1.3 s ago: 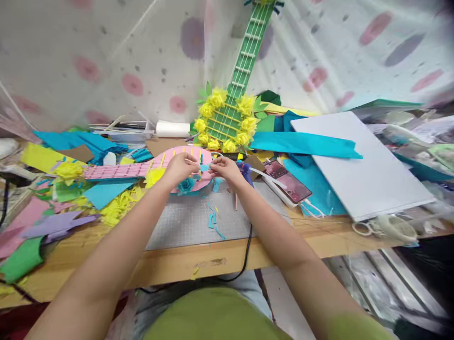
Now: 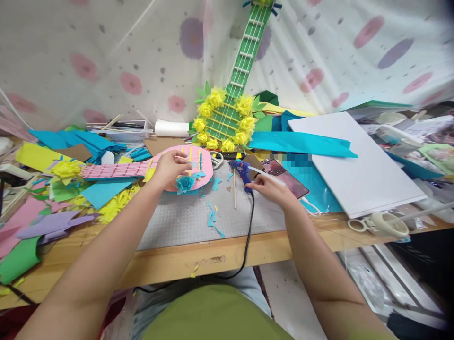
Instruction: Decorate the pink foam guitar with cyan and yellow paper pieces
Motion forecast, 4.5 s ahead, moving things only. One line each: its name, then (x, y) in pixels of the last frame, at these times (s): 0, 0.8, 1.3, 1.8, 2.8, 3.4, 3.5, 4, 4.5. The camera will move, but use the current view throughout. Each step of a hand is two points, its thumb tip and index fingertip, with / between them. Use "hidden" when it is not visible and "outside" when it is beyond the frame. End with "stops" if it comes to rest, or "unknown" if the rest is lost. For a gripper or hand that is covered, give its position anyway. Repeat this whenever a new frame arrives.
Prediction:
blue hot glue gun: (242, 168) (232, 165) (226, 167) (226, 166) (241, 168) stops
left hand: (196, 167)/(187, 159) (197, 168)/(191, 160) (197, 167)/(190, 159) (197, 169)/(190, 161) (165, 172)/(155, 167) (160, 189)/(150, 184) (159, 191)/(150, 187) (162, 191)/(155, 188) (175, 191)/(169, 178)
right hand: (247, 185)/(256, 188) (223, 172)/(226, 175) (219, 174)/(222, 172) (220, 171)/(222, 172) (235, 177)/(245, 172) (179, 199)/(173, 178) (178, 198)/(170, 179) (182, 186)/(176, 178) (186, 184)/(181, 184)

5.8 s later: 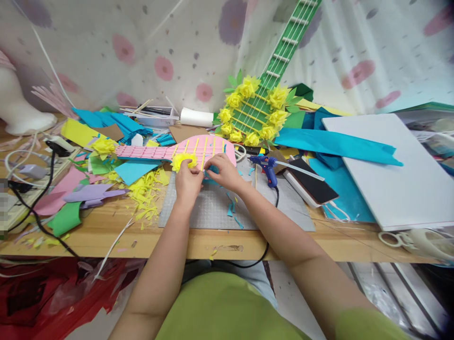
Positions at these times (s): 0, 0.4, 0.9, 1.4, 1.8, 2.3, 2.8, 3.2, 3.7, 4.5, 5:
left hand: (202, 173)/(193, 160) (200, 167)/(194, 160) (186, 152)/(182, 143) (212, 152)/(210, 145) (237, 157)/(237, 159) (168, 102)/(166, 116) (170, 131)/(160, 118) (189, 137)/(185, 127) (223, 166)/(227, 150) (222, 156)/(221, 147) (223, 160)/(222, 149)
right hand: (210, 171)/(204, 172) (207, 170)/(203, 169) (235, 160)/(234, 159) (242, 159)/(242, 157) (245, 159)/(243, 157) (228, 167)/(226, 164) (228, 166)/(225, 166) (228, 167)/(225, 167) (227, 164)/(226, 165) stops

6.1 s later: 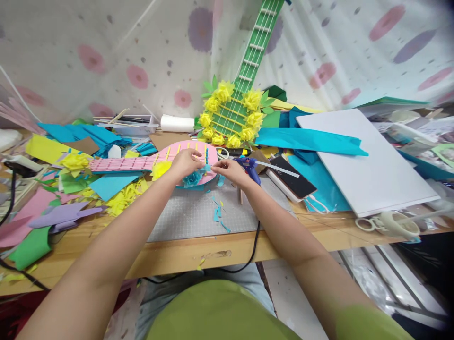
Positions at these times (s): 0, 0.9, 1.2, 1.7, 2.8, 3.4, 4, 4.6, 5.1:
left hand: (203, 167)/(202, 158) (197, 162)/(198, 157) (210, 156)/(207, 156) (207, 160)/(202, 152) (207, 165)/(203, 158) stops
right hand: (210, 169)/(213, 171) (213, 163)/(216, 166) (212, 164)/(212, 166) (226, 174)/(226, 176) (242, 167)/(240, 174) (236, 172)/(239, 180) stops

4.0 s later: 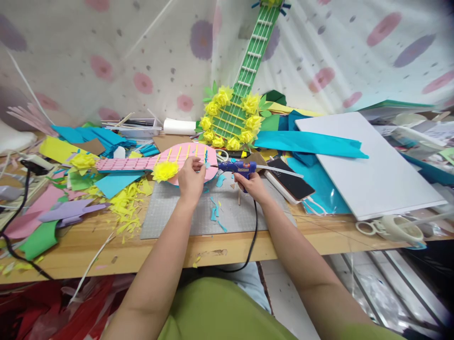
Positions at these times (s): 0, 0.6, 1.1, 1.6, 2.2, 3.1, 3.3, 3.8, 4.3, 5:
small cyan paper strip: hidden hidden hidden hidden hidden (194, 164) (197, 164) (211, 168) (208, 181) (199, 179)
left hand: (204, 167)/(201, 161) (205, 168)/(202, 162) (205, 169)/(203, 162) (205, 169)/(203, 163) (194, 167)/(186, 162) (197, 167)/(187, 168) (200, 166)/(191, 169) (152, 151)/(150, 157) (199, 180)/(202, 166) (194, 176)/(198, 165)
right hand: (233, 173)/(237, 181) (234, 172)/(238, 180) (233, 172)/(238, 180) (233, 172)/(236, 179) (236, 170)/(242, 171) (202, 172)/(204, 171) (198, 168)/(201, 168) (211, 167)/(216, 166) (212, 183)/(209, 180) (199, 184)/(204, 179)

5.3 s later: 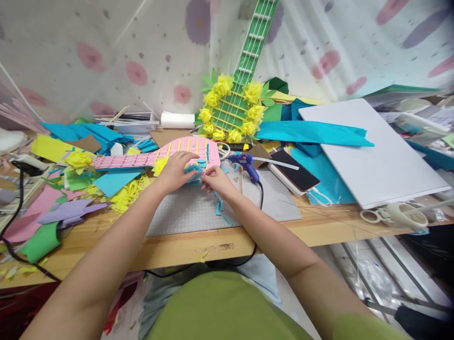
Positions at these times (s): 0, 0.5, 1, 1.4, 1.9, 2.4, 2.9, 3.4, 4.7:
left hand: (196, 171)/(200, 160) (196, 168)/(199, 161) (189, 160)/(192, 153) (187, 159)/(191, 153) (187, 159)/(191, 153) (186, 156)/(189, 149) (184, 158)/(187, 152) (197, 157)/(197, 151) (202, 154)/(195, 146)
right hand: (200, 178)/(207, 173) (201, 172)/(208, 171) (216, 168)/(218, 169) (207, 182)/(201, 182) (205, 177)/(200, 175) (206, 161)/(204, 158) (206, 161)/(204, 161) (202, 159)/(202, 158) (202, 157)/(207, 158)

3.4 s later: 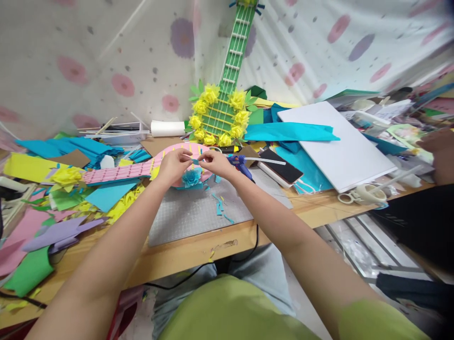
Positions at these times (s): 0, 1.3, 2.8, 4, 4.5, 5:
blue hot glue gun: (238, 161) (238, 161) (238, 161) (238, 161) (236, 161) (226, 155)
left hand: (194, 162)/(192, 157) (199, 159)/(190, 153) (197, 161)/(191, 154) (187, 160)/(179, 154) (192, 165)/(184, 158) (192, 164)/(184, 158)
right hand: (198, 164)/(198, 163) (198, 162)/(202, 163) (199, 159)/(202, 157) (228, 173)/(226, 176) (233, 169)/(238, 169) (221, 162)/(227, 169)

